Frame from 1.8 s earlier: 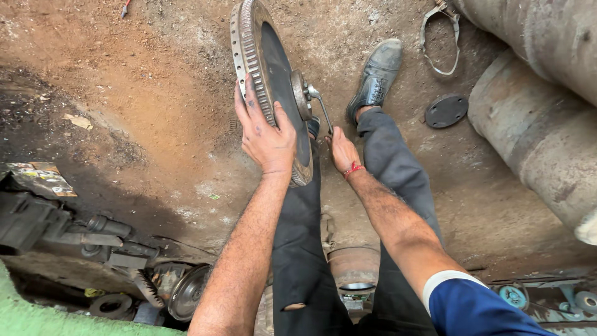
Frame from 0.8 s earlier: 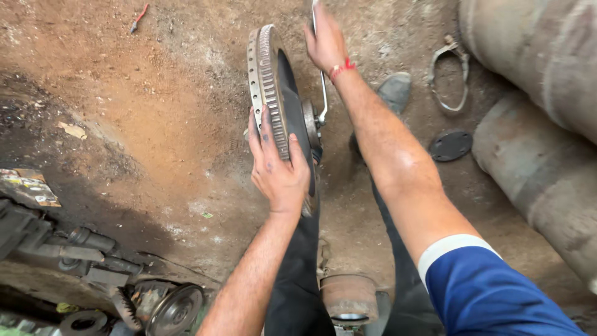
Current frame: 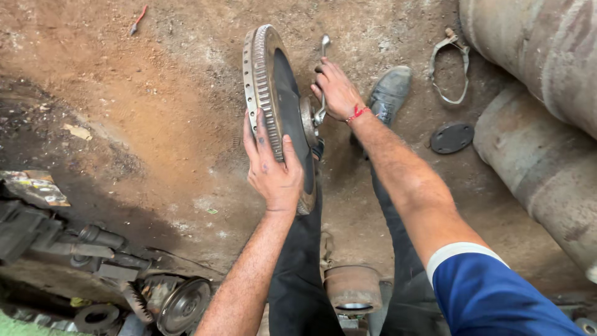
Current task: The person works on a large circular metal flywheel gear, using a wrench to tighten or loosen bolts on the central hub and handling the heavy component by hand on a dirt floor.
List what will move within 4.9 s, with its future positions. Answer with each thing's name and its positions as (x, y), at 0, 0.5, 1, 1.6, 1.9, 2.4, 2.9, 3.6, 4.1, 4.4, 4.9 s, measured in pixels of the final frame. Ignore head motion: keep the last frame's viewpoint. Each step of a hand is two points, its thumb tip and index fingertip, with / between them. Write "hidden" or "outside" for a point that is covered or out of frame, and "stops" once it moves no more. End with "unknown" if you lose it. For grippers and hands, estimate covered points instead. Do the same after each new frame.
large toothed metal flywheel: (280, 114) (284, 121) (293, 121) (293, 130) (289, 132) (281, 134) (277, 133) (269, 130) (271, 136) (269, 135) (269, 131)
silver ring wrench: (323, 80) (326, 90) (332, 125) (321, 176) (309, 61) (335, 129) (320, 108) (336, 162) (313, 97) (318, 94) (336, 102)
left hand: (286, 137)/(258, 111) (287, 139)/(260, 113) (283, 140)/(257, 114) (280, 143)/(256, 117) (276, 142)/(251, 118) (273, 142)/(247, 116) (272, 143)/(246, 117) (268, 143)/(241, 116) stops
right hand: (311, 89)/(316, 80) (317, 95)/(322, 90) (330, 124)/(333, 123) (328, 191)/(320, 170) (305, 72)/(315, 59) (334, 117)/(346, 130) (316, 134)/(314, 99) (342, 158)/(341, 178) (321, 98)/(315, 82) (336, 123)/(332, 95) (339, 109)/(338, 104)

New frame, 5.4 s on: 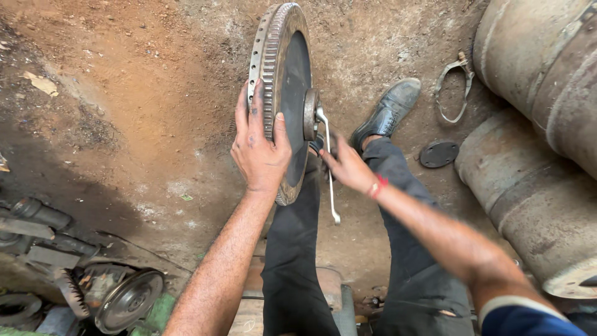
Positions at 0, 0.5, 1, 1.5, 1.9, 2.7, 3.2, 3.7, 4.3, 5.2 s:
silver ring wrench: (329, 166) (333, 58) (346, 134) (367, 153) (357, 125) (334, 121) (350, 131) (333, 113) (336, 158) (333, 115)
right hand: (322, 151)/(327, 136) (326, 75)/(332, 78) (340, 130)/(337, 137) (369, 142)/(359, 139) (359, 133)/(352, 136) (338, 111)/(338, 127) (351, 120)/(343, 135) (335, 107)/(335, 113) (339, 116)/(335, 130) (335, 111)/(336, 116)

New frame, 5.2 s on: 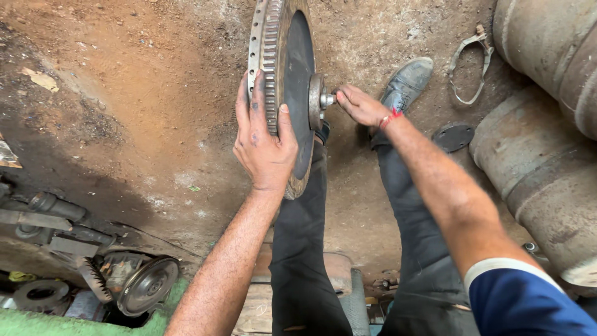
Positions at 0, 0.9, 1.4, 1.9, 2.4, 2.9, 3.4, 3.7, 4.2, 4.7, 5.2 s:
silver ring wrench: (335, 99) (354, 110) (334, 96) (363, 123) (338, 103) (335, 101) (354, 133) (354, 113) (334, 92) (343, 145) (342, 111)
right hand: (337, 95)/(338, 99) (356, 111)/(351, 120) (339, 94)/(340, 95) (362, 91)/(364, 104) (340, 103)/(345, 112) (335, 100)/(340, 107) (356, 96)/(355, 115) (355, 100)/(352, 117) (338, 94)/(340, 94) (349, 101)/(341, 126) (344, 106)/(346, 114)

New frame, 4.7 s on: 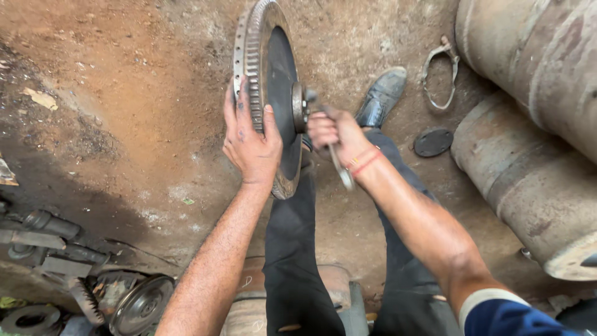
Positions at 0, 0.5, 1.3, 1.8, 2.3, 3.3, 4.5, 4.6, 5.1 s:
large toothed metal flywheel: (269, 96) (271, 96) (275, 93) (269, 92) (271, 87) (281, 88) (268, 83) (263, 90) (245, 92)
silver ring wrench: (329, 142) (329, 115) (322, 115) (321, 129) (324, 129) (327, 130) (324, 126) (322, 132) (318, 130)
left hand: (268, 107)/(243, 76) (270, 105)/(244, 75) (272, 104)/(248, 77) (273, 103)/(247, 74) (275, 100)/(249, 69) (276, 103)/(252, 73) (274, 115)/(232, 81) stops
right hand: (332, 102)/(326, 125) (331, 109)/(334, 118) (322, 108)/(324, 119) (317, 96)/(319, 116) (324, 95)/(323, 107) (326, 111)/(328, 136) (331, 134)/(325, 155) (328, 139)/(323, 161) (322, 140)/(315, 161)

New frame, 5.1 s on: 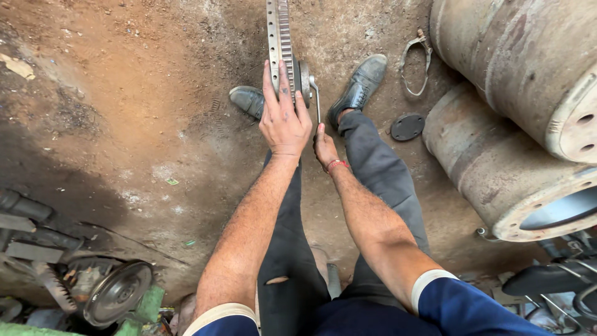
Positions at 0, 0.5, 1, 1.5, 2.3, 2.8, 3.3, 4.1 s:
large toothed metal flywheel: (284, 70) (281, 69) (282, 54) (292, 67) (278, 60) (280, 87) stops
silver ring wrench: (318, 116) (319, 114) (323, 116) (356, 111) (308, 18) (334, 11) (315, 21) (313, 17)
left hand: (298, 93)/(279, 60) (295, 92)/(277, 61) (301, 96)/(283, 64) (304, 100)/(287, 69) (287, 97)/(272, 71) (285, 96)/(277, 83) (288, 98)/(284, 85) (289, 93)/(280, 66)
right hand: (322, 124)/(315, 143) (323, 122)/(315, 142) (328, 128)/(321, 149) (338, 118)/(331, 132) (292, 39)/(308, 45) (310, 46)/(319, 49) (299, 43)/(307, 47) (298, 35)/(305, 37)

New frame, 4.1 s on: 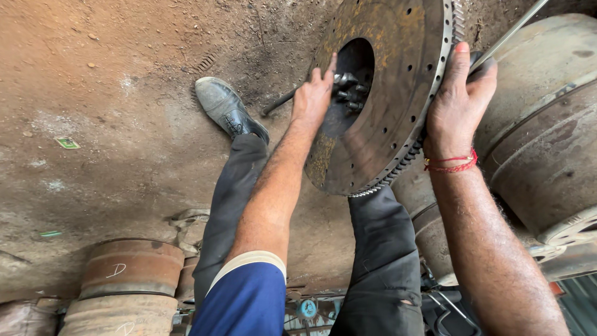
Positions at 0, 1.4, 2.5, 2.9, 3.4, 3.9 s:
large toothed metal flywheel: (382, 84) (379, 79) (387, 84) (403, 50) (434, 52) (457, 53)
silver ring wrench: (504, 39) (499, 34) outside (577, 135) outside outside
black-handled socket wrench: (300, 93) (296, 92) (241, 88) stops
left hand: (319, 86)/(331, 51) (350, 82)/(349, 69) (315, 139)/(336, 144) (332, 143)/(344, 148) (398, 157)/(424, 161) (443, 175)/(483, 168)
right hand: (467, 47)/(458, 52) (465, 38)/(460, 40) outside (532, 131)/(517, 104) outside outside

